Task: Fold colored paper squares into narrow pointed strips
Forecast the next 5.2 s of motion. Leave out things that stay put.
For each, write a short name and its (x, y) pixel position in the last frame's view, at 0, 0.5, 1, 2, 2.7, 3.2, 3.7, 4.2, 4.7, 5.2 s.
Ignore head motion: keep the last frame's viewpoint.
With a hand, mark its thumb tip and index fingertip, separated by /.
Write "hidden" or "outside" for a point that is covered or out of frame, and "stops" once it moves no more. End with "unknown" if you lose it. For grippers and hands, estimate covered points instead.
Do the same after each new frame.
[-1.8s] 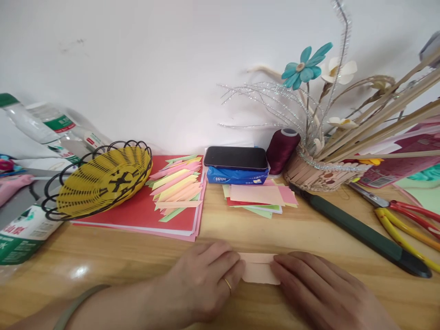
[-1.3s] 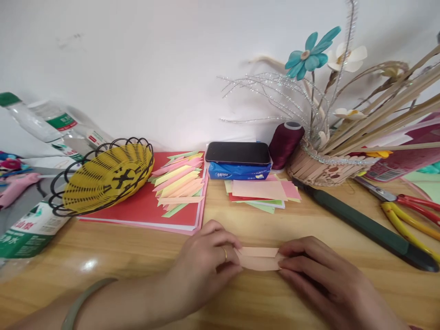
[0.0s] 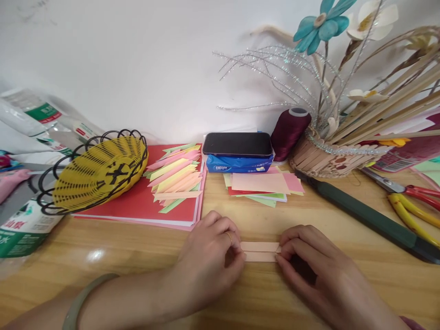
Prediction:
left hand: (239, 249)/(240, 256) (240, 250)/(243, 247) (239, 282)/(254, 262) (232, 272)/(248, 257) (242, 257)/(237, 260) (244, 255)/(246, 262) (240, 239)/(236, 245) (236, 237)/(231, 242) (232, 238)/(249, 237) (248, 254)/(255, 243)
right hand: (283, 251)/(284, 264) (293, 271)/(266, 251) (313, 289)/(266, 264) unknown

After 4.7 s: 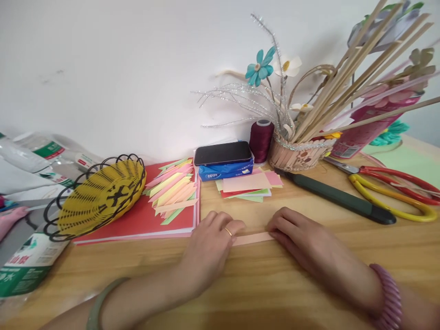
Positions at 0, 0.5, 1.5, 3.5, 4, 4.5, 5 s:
peach paper sheet with creases: (246, 183) (246, 183) (246, 183) (260, 224) (260, 245) (261, 237) (260, 237)
left hand: (230, 235)/(245, 231) (246, 246)/(251, 236) (224, 257)/(228, 244) (243, 232)/(242, 232) (244, 253)/(244, 255) (235, 234)/(240, 233) (232, 232)/(235, 239)
right hand: (274, 229)/(271, 238) (272, 283)/(251, 247) (296, 270)/(269, 244) (282, 266)/(259, 249) (294, 253)/(276, 246) (284, 233)/(284, 233) (285, 235)/(285, 232)

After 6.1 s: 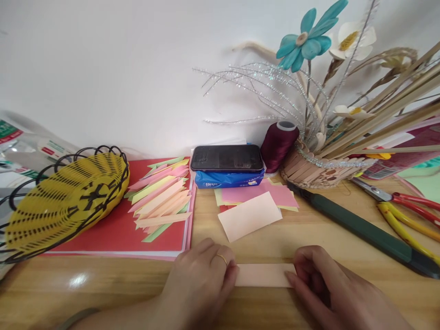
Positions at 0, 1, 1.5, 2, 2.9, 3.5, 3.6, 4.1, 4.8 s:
peach paper sheet with creases: (263, 275) (263, 271) (257, 276) (257, 277) (263, 291) (265, 325) (263, 315) (269, 321) (266, 317)
left hand: (226, 257)/(228, 268) (242, 286)/(247, 273) (208, 313)/(225, 282) (236, 317)/(248, 285) (214, 322)/(231, 295) outside/(252, 322) (253, 327)/(249, 308) (262, 316)/(264, 316) (262, 321)/(254, 273)

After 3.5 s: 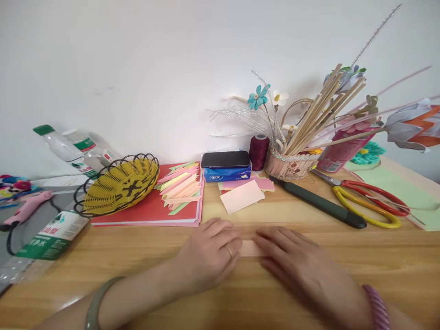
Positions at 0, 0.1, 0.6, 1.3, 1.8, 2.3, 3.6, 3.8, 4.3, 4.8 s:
peach paper sheet with creases: (250, 247) (250, 247) (253, 246) (249, 235) (256, 230) (270, 222) (258, 229) (255, 227) (253, 225) (254, 223)
left hand: (238, 250)/(242, 245) (244, 251)/(242, 245) (248, 243)/(251, 246) (246, 233)/(244, 220) (254, 215)/(250, 209) (272, 224)/(280, 223) (238, 251)/(243, 244) (236, 252)/(244, 244) (237, 258)/(245, 244) (236, 253)/(247, 241)
right hand: (264, 255)/(255, 242) (261, 253)/(256, 249) (262, 242)/(258, 252) (266, 232)/(263, 236) (265, 246)/(268, 249) (264, 240)/(261, 246) (260, 250)/(251, 249) (258, 247)/(255, 253) (252, 238)/(254, 248) (253, 236)/(255, 245)

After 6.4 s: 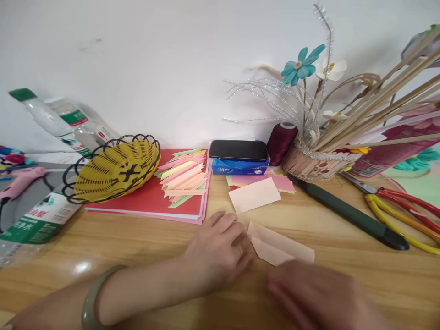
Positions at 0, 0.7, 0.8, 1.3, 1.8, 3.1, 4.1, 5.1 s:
peach paper sheet with creases: (280, 247) (274, 278) (273, 278) (269, 278) (268, 279) (268, 280) (270, 283) (246, 258)
left hand: (253, 247)/(247, 242) (253, 241)/(246, 243) (250, 238)/(245, 241) (251, 235)/(244, 240) (249, 239)/(246, 237) (252, 243)/(248, 244) (253, 251)/(248, 250) (230, 285)/(235, 278)
right hand: (278, 281)/(261, 282) (268, 235)/(266, 246) (267, 238)/(264, 246) (269, 249)/(261, 246) (272, 252)/(262, 245) (277, 263)/(261, 256) (279, 259)/(262, 248) (264, 286)/(259, 284)

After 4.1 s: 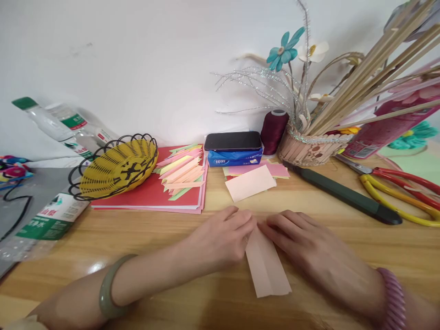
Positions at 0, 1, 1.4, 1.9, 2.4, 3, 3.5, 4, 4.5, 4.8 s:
peach paper sheet with creases: (266, 261) (242, 239) (248, 212) (253, 197) (253, 196) (254, 194) (255, 196) (255, 195) (251, 222) (259, 238)
left hand: (250, 234)/(246, 234) (227, 263)/(233, 258) (228, 237)/(241, 226) (233, 216)/(247, 208) (239, 217)/(245, 212) (240, 216)/(248, 208) (246, 220)/(248, 214) (245, 217)/(246, 214) (241, 219)/(243, 213) (244, 213)/(241, 215)
right hand: (274, 238)/(258, 231) (259, 262)/(255, 262) (255, 237)/(256, 240) (258, 214)/(255, 217) (257, 208)/(258, 214) (258, 204)/(260, 213) (259, 203)/(261, 211) (266, 203)/(260, 208) (247, 255)/(237, 251) (263, 209)/(263, 213)

